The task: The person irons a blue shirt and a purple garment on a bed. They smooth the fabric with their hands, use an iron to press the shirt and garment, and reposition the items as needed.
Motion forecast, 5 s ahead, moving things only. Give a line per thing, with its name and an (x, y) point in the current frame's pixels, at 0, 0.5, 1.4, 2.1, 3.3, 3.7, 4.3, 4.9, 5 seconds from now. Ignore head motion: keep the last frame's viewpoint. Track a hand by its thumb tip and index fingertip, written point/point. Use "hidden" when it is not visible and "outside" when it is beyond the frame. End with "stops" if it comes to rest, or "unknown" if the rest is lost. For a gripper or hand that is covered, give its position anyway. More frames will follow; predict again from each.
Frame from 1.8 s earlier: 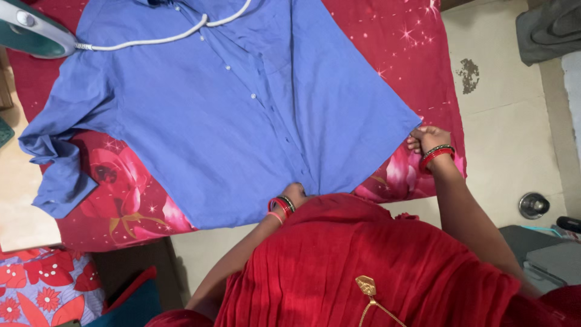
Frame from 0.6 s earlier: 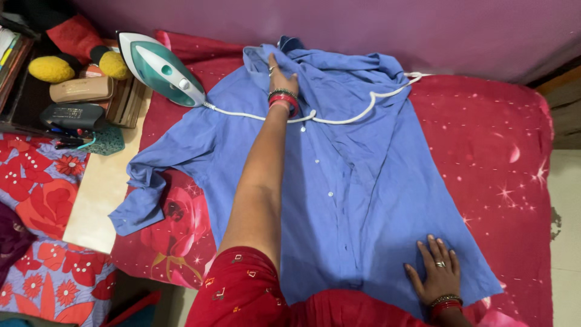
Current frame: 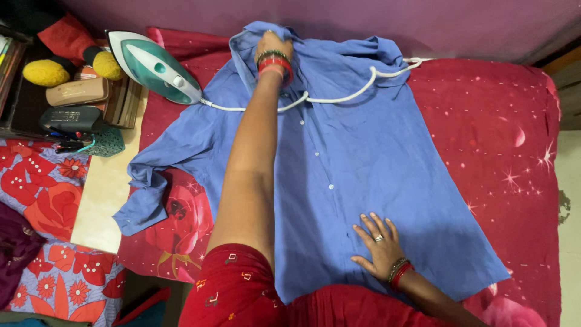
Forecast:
blue button-up shirt: (331, 168) (331, 163) (330, 164) (321, 161) (304, 179) (312, 180) stops
left hand: (293, 42)/(277, 43) (312, 64)/(306, 70) (265, 50)/(265, 27) (305, 157)/(302, 151) (348, 300)/(339, 306) outside/(362, 291) (304, 326)/(294, 309) (211, 237)/(189, 219) (209, 236)/(190, 218)
right hand: (352, 256)/(356, 226) (351, 258)/(352, 230) (351, 274)/(342, 244) (478, 243)/(513, 234) (483, 249)/(492, 256) (395, 288)/(406, 258) (469, 263)/(502, 243) (185, 113)/(190, 97) (172, 90)/(183, 81)

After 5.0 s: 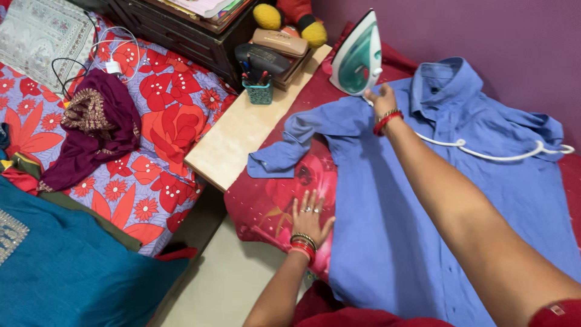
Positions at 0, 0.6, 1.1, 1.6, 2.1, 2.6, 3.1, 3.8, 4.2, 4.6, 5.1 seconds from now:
teal and white iron: (358, 57) (403, 90) outside (507, 272) outside (481, 224) (498, 321) outside (525, 269) outside outside
left hand: (334, 218)/(321, 195) (325, 222)/(319, 210) (407, 257)/(404, 227) (425, 278)/(422, 245) (424, 274)/(423, 245) (416, 272)/(417, 246) (416, 272)/(417, 248) (414, 273)/(416, 251) (418, 267)/(420, 248) (514, 299)/(518, 268) unknown
right hand: (363, 91)/(372, 89) (410, 75)/(420, 81) outside (509, 264)/(519, 269) outside (485, 209)/(494, 217) (502, 318)/(514, 324) outside (529, 265)/(545, 271) outside outside

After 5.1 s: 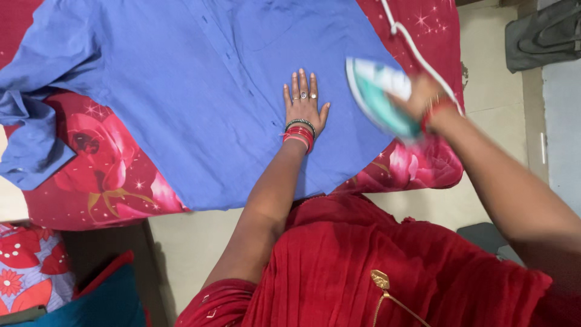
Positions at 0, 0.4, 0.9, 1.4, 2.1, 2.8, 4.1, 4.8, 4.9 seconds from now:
teal and white iron: (383, 96) (393, 91) (400, 126) (346, 6) outside (279, 22) (259, 50) (305, 89) (291, 62)
right hand: (387, 97)/(402, 92) (393, 86)/(417, 84) (405, 134)/(422, 121) outside outside (269, 6)/(299, 5) (253, 38)/(273, 37) (301, 82)/(322, 76) (291, 55)/(315, 48)

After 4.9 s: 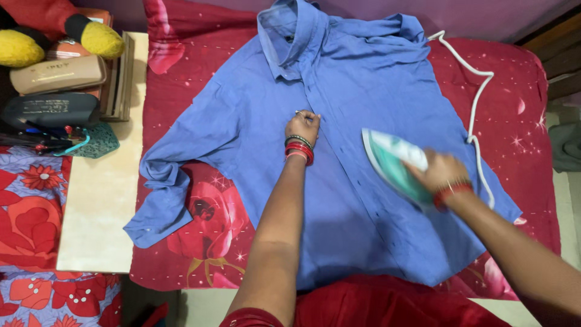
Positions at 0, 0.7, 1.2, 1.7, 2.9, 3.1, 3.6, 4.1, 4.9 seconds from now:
teal and white iron: (399, 166) (449, 188) (472, 138) (482, 144) (449, 260) (441, 261) (439, 251) (421, 198) (520, 176)
left hand: (320, 116)/(316, 122) (390, 124)/(380, 101) (395, 130)/(380, 104) (393, 127)/(378, 101) (365, 229)/(356, 207) (363, 230)/(356, 208) (359, 227)/(353, 205) (357, 226)/(349, 203) (420, 198)/(406, 172)
right hand: (404, 163)/(423, 159) (447, 188)/(466, 185) (459, 134)/(475, 132) (474, 140)/(500, 138) (436, 257)/(435, 250) (431, 255)/(436, 248) (425, 243)/(428, 241) (397, 172)/(407, 163) (502, 149)/(511, 146)

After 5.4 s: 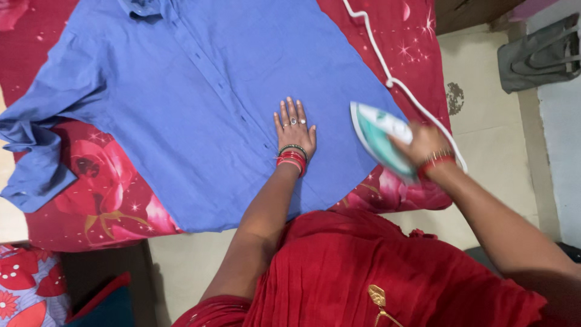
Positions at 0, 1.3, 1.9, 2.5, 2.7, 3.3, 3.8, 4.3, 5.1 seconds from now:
blue button-up shirt: (231, 100) (218, 113) (247, 121) (260, 154) (277, 140) (244, 148) (253, 134) (241, 129) (237, 146)
teal and white iron: (386, 139) (415, 31) stops
left hand: (314, 126)/(297, 101) (310, 228)/(320, 205) (309, 228)/(315, 225) (253, 240)/(246, 227) (181, 218)/(162, 216) (169, 275)/(161, 277) (147, 143)/(139, 130) (130, 40)/(121, 42) (171, 20)/(175, 9)
right hand: (391, 139)/(406, 133) (368, 124)/(390, 105) (403, 155)/(408, 149) (409, 221)/(420, 216) (404, 213)/(415, 207) (331, 171)/(342, 142) (329, 161)/(329, 144) outside outside

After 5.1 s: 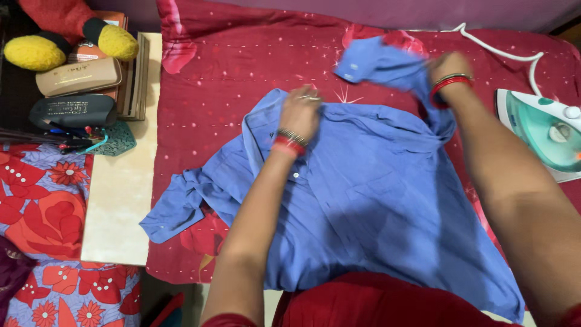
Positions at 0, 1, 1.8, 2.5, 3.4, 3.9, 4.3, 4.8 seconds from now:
blue button-up shirt: (340, 213) (353, 212) (352, 210) (348, 213) (339, 202) stops
left hand: (315, 108)/(320, 98) (360, 92)/(358, 91) (349, 90)/(341, 88) (309, 133)/(286, 118) (303, 96)/(296, 100) (300, 92)/(280, 71) (290, 124)/(275, 109) (333, 141)/(320, 110)
right hand: (424, 59)/(439, 63) (399, 92)/(406, 91) (421, 88)/(436, 83) (355, 125)/(362, 96) (369, 79)/(374, 79) (345, 138)/(341, 118) (328, 169)/(329, 140) (342, 211)/(342, 177)

